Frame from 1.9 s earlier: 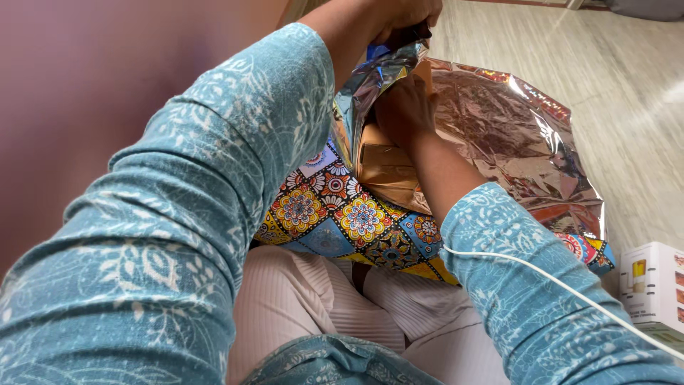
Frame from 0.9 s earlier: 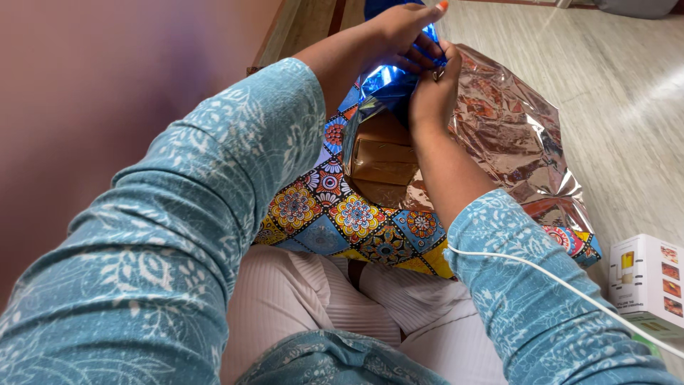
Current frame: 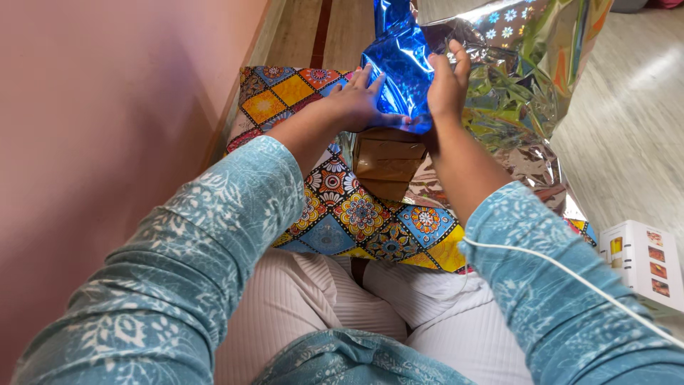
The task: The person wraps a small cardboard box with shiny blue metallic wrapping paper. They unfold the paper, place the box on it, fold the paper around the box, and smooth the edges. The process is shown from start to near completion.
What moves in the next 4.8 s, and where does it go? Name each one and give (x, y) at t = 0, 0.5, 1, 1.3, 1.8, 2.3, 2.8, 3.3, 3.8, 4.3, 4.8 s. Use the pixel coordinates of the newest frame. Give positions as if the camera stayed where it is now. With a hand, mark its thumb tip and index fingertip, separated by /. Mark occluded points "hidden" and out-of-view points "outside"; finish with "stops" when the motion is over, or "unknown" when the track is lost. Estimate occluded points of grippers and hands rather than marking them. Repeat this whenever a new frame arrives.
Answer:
blue and silver metallic wrapping paper: (465, 86) (464, 92) (436, 85) (430, 119) (425, 122) (421, 131) (415, 120) (431, 113) (427, 114) (432, 123) (439, 116)
small brown cardboard box: (389, 150) (392, 149) (391, 148) (387, 162) (390, 152) (384, 176) (384, 176) (375, 180) stops
left hand: (404, 125)/(379, 74) (352, 115)/(382, 75) (379, 117)/(380, 72) (404, 133)/(372, 74) (360, 152)/(344, 121) (360, 168)/(354, 164) (378, 95)/(361, 89) (405, 132)/(382, 84) (406, 131)/(383, 81) (410, 130)/(383, 81) (410, 126)/(381, 79)
right hand: (439, 52)/(455, 36) (441, 88)/(453, 66) (451, 64)/(440, 45) (409, 86)/(389, 67) (411, 87)/(388, 74) (402, 93)/(382, 87) (411, 84)/(381, 79) (422, 69)/(442, 58) (419, 91)/(417, 95) (448, 92)/(435, 95) (417, 162)/(420, 134)

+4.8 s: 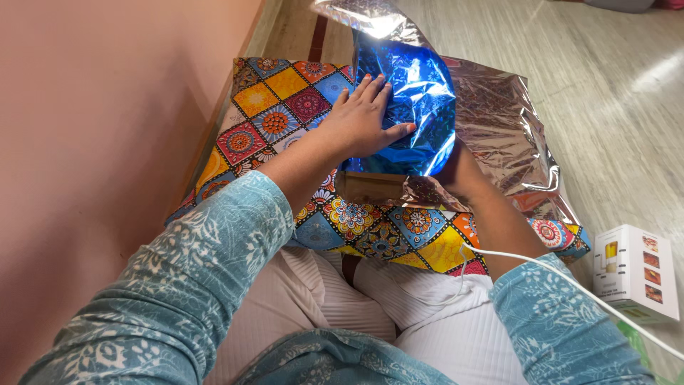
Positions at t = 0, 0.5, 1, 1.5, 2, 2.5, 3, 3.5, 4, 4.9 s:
blue and silver metallic wrapping paper: (444, 120) (437, 120) (437, 115) (434, 126) (430, 130) (429, 122) (430, 125) (430, 148) (430, 135) (430, 140)
left hand: (414, 130)/(385, 80) (416, 136)/(381, 80) (409, 142)/(380, 78) (409, 155)/(378, 84) (411, 157)/(372, 109) (401, 60)/(397, 44) (380, 0)/outside (340, 32)/(330, 29) outside outside/(339, 12)
right hand: (419, 166)/(423, 137) (442, 117)/(420, 121) (466, 104)/(426, 114) (425, 113)/(417, 113) (418, 111)/(416, 124) (425, 115)/(418, 124) (428, 112)/(417, 122) (436, 120)/(427, 129) (434, 123)/(424, 134) (427, 119)/(417, 128)

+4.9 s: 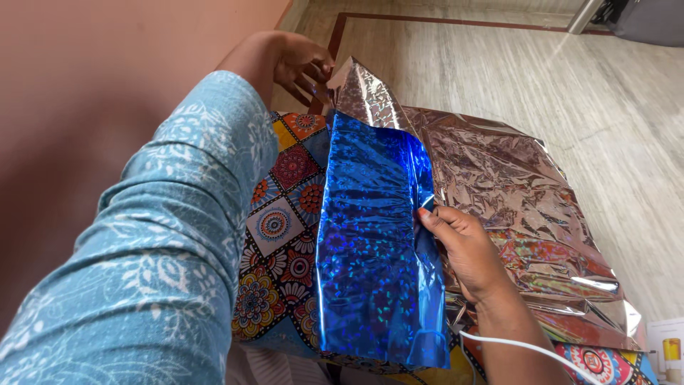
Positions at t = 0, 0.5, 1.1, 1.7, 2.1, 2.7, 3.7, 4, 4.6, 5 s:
blue and silver metallic wrapping paper: (433, 230) (429, 221) (432, 210) (433, 219) (434, 231) (425, 238) (436, 232) (439, 226) (425, 230) (417, 230)
left hand: (334, 64)/(329, 79) (321, 60)/(308, 72) (331, 55)/(332, 66) (355, 40)/(348, 36) (412, 201)/(401, 150) (406, 206)/(401, 166) (408, 202)/(401, 179) (422, 189)/(396, 181) stops
right hand: (426, 216)/(414, 225) (424, 216)/(410, 223) (424, 217)/(414, 228) (420, 210)/(411, 225) (419, 209)/(405, 218) (413, 207)/(402, 217) (410, 227)/(402, 222) (411, 227)/(399, 226) (419, 217)/(407, 220) (512, 239)/(495, 235)

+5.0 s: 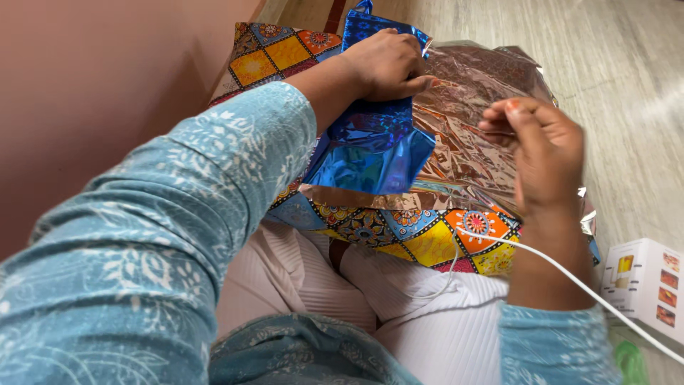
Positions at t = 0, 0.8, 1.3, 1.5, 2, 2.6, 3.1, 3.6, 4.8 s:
blue and silver metallic wrapping paper: (427, 128) (441, 136) (437, 138) (440, 137) (439, 136) (452, 139) (452, 140) (453, 136) (454, 130)
right hand: (515, 108)/(501, 106) (400, 226)/(400, 215) (398, 228)/(401, 221) (397, 244)/(400, 239) (438, 235)/(433, 232) (445, 104)/(435, 102) (424, 116)/(420, 115) (416, 115)/(411, 114) (435, 117)/(433, 101)

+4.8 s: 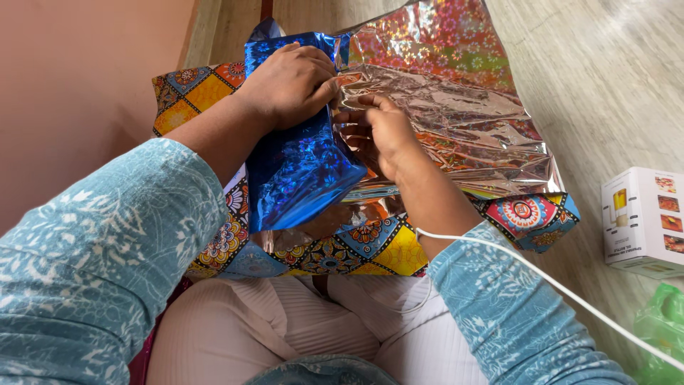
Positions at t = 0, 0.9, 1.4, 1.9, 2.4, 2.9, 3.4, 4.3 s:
left hand: (335, 86)/(330, 92) (334, 89)/(331, 89) (337, 94)/(335, 89) (347, 93)/(342, 91) (354, 100)/(349, 94) outside (417, 20)/(404, 17) (349, 79)/(347, 67)
right hand: (364, 114)/(358, 98) (359, 132)/(350, 101) (538, 118)/(541, 114) (546, 113)/(550, 120) (566, 76)/(558, 85) (578, 119)/(578, 112) (576, 132)/(568, 132) (584, 123)/(543, 105)

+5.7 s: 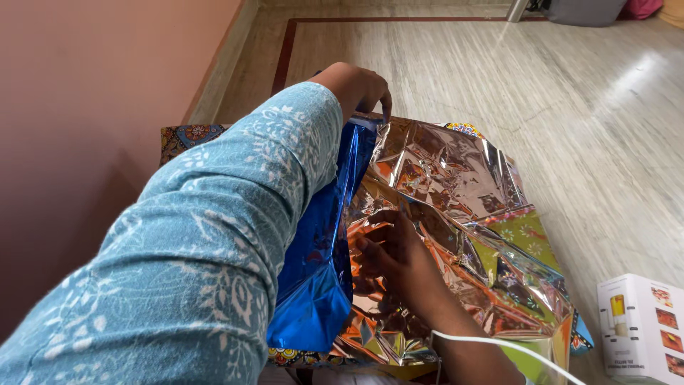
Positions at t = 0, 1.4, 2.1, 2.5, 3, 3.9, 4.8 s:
blue and silver metallic wrapping paper: (417, 219) (411, 222) (378, 229) (378, 225) (380, 212) (390, 214) (390, 211)
left hand: (357, 115)/(389, 121) (363, 84)/(388, 56) (331, 243)/(310, 176) (340, 264)/(330, 204) (320, 284)/(311, 223) (433, 346)/(442, 282) (339, 205)/(288, 141)
right hand: (362, 241)/(371, 219) (344, 275)/(343, 246) (375, 232)/(374, 211) (517, 233)/(539, 217) (509, 239)/(505, 205) (512, 133)/(502, 108) (501, 127)/(493, 113)

